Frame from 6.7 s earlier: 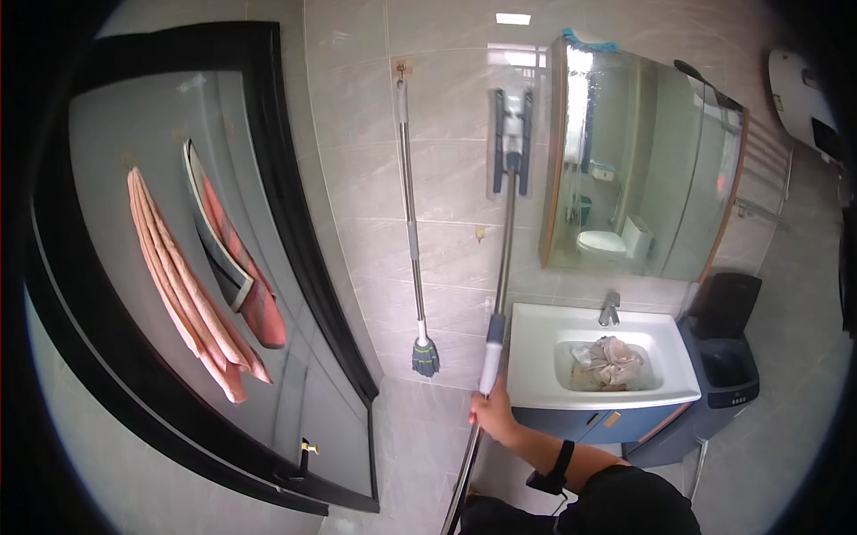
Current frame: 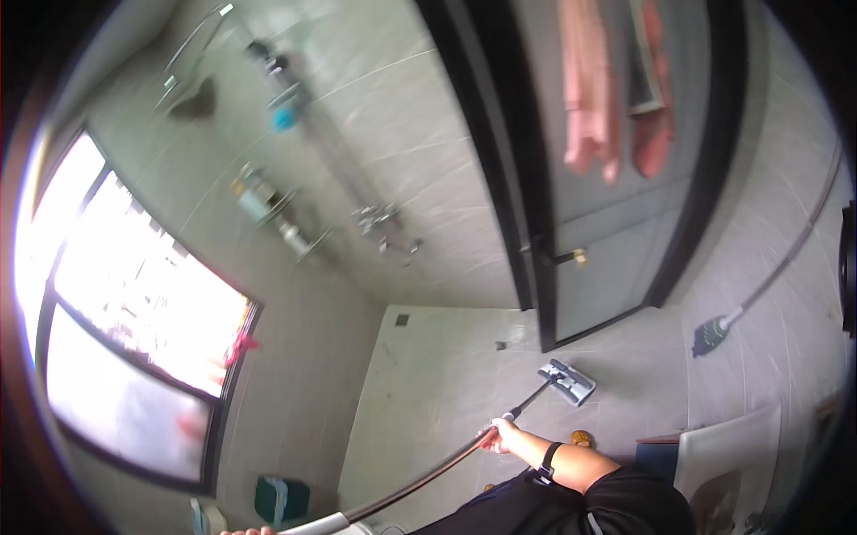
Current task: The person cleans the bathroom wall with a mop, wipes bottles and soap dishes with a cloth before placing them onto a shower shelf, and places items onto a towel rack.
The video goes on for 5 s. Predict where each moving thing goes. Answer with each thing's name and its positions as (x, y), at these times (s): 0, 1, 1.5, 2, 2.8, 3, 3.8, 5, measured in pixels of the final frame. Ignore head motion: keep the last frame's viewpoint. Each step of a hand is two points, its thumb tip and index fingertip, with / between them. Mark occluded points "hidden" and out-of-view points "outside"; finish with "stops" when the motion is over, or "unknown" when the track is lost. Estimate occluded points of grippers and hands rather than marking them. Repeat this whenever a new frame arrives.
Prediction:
flat mop with steel pole: (469, 448) (299, 381) (275, 256) (269, 229) (305, 194) (320, 201) (317, 208) (317, 208)
black-framed frosted door: (616, 160) (616, 160) (605, 164) (582, 188) (513, 134) hidden hidden hidden
left hand: outside/(264, 534) (245, 387)/(246, 387) (264, 237)/(256, 226) (266, 207)/(269, 215) (315, 180)/(308, 182) (334, 206)/(326, 206) (267, 321)/(268, 326) (215, 365)/(212, 362)
right hand: (490, 422)/(488, 427) (605, 492)/(611, 486) (539, 248)/(539, 226) (555, 283)/(556, 249) (395, 240)/(393, 238) (415, 248)/(412, 246) (429, 248)/(426, 246) (229, 339)/(228, 337)

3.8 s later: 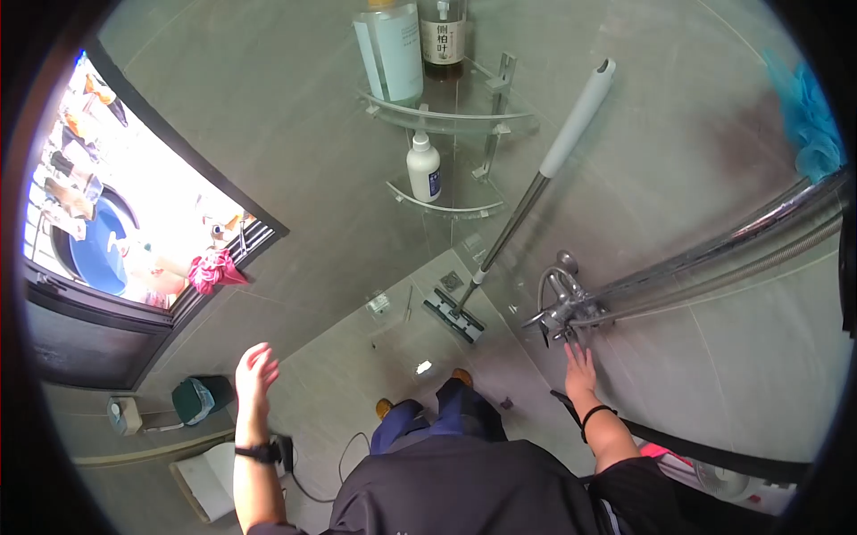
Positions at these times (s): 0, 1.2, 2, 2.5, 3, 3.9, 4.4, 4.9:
dark red cloth: (214, 272) (203, 273) (122, 323) (122, 309) (147, 316) (196, 303) (206, 304) (163, 264)
mint green pump bottle: hidden (169, 259) (163, 246) (165, 272) (172, 320) (171, 257) (198, 274) (159, 256)
left hand: (265, 354)/(264, 344) (162, 360)/(158, 350) (115, 296)/(115, 288) (110, 279)/(110, 272) (143, 301)/(129, 256) (158, 247)/(180, 233) (190, 295)/(180, 240) (137, 300)/(164, 254)
right hand: (570, 367)/(569, 352) (201, 260)/(202, 253) (158, 267)/(159, 229) (140, 302)/(129, 266) (146, 304)/(159, 267) (138, 307)/(139, 223) (172, 280)/(190, 256) (142, 265)/(149, 229)

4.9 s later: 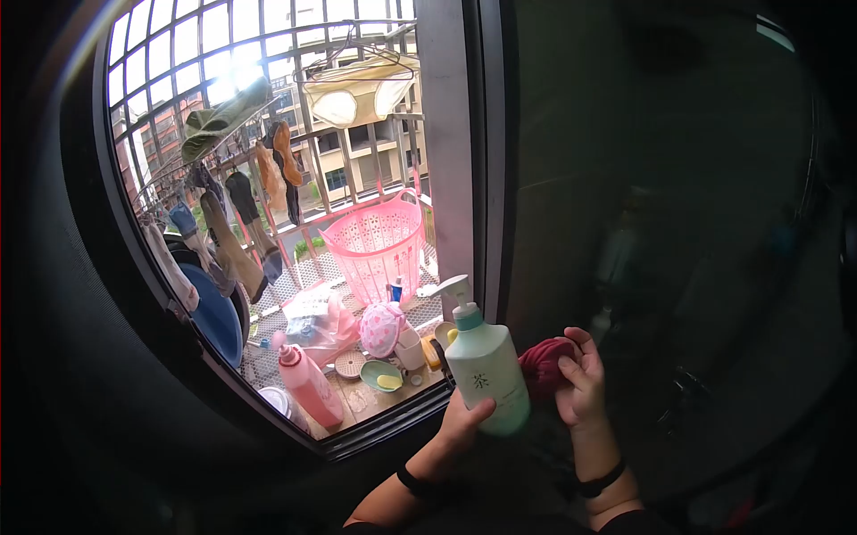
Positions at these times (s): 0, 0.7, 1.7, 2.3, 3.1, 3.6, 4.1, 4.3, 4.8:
dark red cloth: (545, 368) (528, 407) (544, 425) outside (576, 318) (504, 364) (473, 394) (458, 404) (326, 485)
mint green pump bottle: (486, 370) (500, 367) (543, 469) (649, 532) (669, 247) stops
small white spray bottle: (600, 325) (600, 325) (600, 325) (600, 325) (600, 325) (600, 325) (592, 325) (581, 321) (570, 317)
left hand: (494, 403)/(500, 368) (506, 404)/(514, 381) (508, 484)/(559, 462) outside/(661, 523) (558, 300)/(561, 289) (459, 357)/(439, 340) (444, 379)/(407, 362) (407, 398)/(388, 377) (277, 484)/(255, 465)
right hand: (565, 358)/(569, 332) (515, 426)/(536, 390) (554, 447)/(551, 432) outside/(734, 489) (666, 241)/(681, 215) (652, 296)/(655, 294) (583, 332)/(597, 319) (578, 332)/(581, 315) (467, 385)/(460, 383)

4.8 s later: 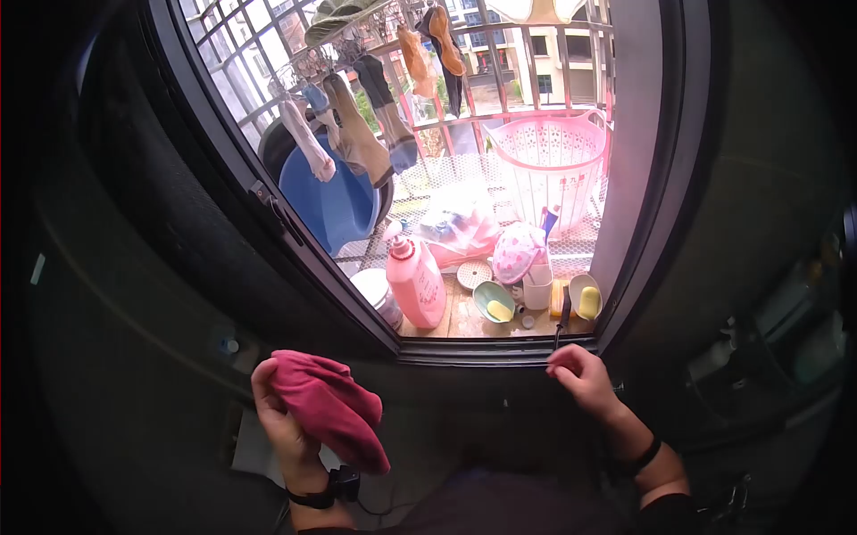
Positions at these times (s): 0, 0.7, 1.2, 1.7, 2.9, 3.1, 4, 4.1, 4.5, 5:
dark red cloth: (328, 404) (227, 399) (346, 283) (522, 369) (512, 331) (503, 328) (497, 305) (486, 285) (469, 308) (545, 299)
large pink pump jug: (415, 282) (412, 288) (455, 300) (580, 358) (600, 308) (550, 301) (547, 268) (533, 260) (531, 267) (520, 280)
left hand: (281, 383)/(273, 357) (214, 388)/(224, 374) (379, 315)/(361, 246) (539, 313)/(565, 311) (555, 359)/(499, 287) (538, 289)/(494, 225) (503, 239)/(518, 237) (484, 232)/(502, 232) (424, 234)/(477, 211) (505, 340)/(477, 244)
right hand: (556, 370)/(552, 362) (405, 254)/(409, 243) (446, 277)/(452, 255) (585, 316)/(595, 309) (639, 276)/(641, 281) (550, 310)/(572, 286) (521, 381)/(540, 343) (583, 355)/(593, 331) (489, 365)/(492, 343) (558, 277)/(594, 232)

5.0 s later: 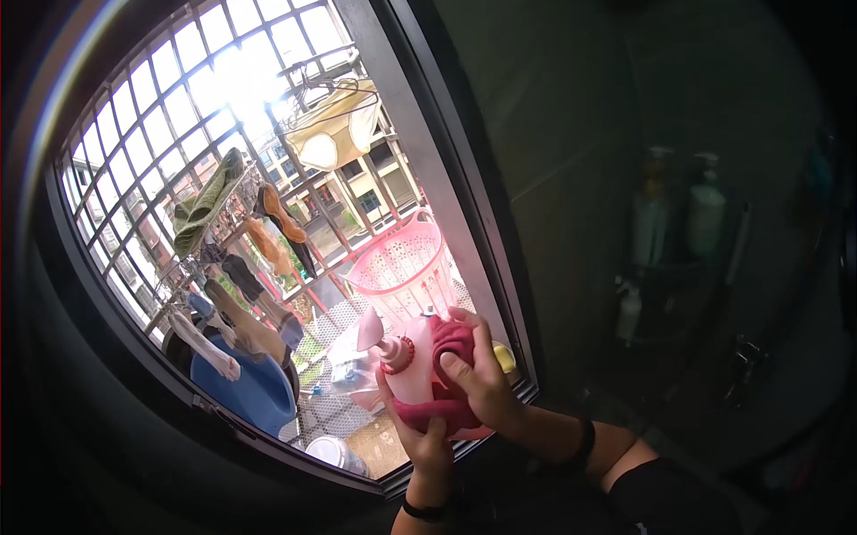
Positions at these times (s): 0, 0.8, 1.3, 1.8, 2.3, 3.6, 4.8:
dark red cloth: (449, 374) (461, 398) (453, 424) (468, 417) (458, 417) (506, 401) hidden
large pink pump jug: (426, 374) (471, 401) (469, 361) (475, 386) (468, 369) (497, 356) (551, 391)
left hand: (441, 415)/(384, 370) (471, 420)/(434, 379) (452, 390)/(411, 368) (449, 372)/(425, 345) (525, 411)/(483, 376) (495, 378)/(508, 369) (495, 404)/(487, 381)
right hand: (445, 356)/(452, 314) (473, 394)/(470, 375) (466, 422)/(463, 393) (485, 426)/(477, 400) (486, 400)/(486, 374) (508, 424)/(514, 380) (719, 211)/(747, 191)

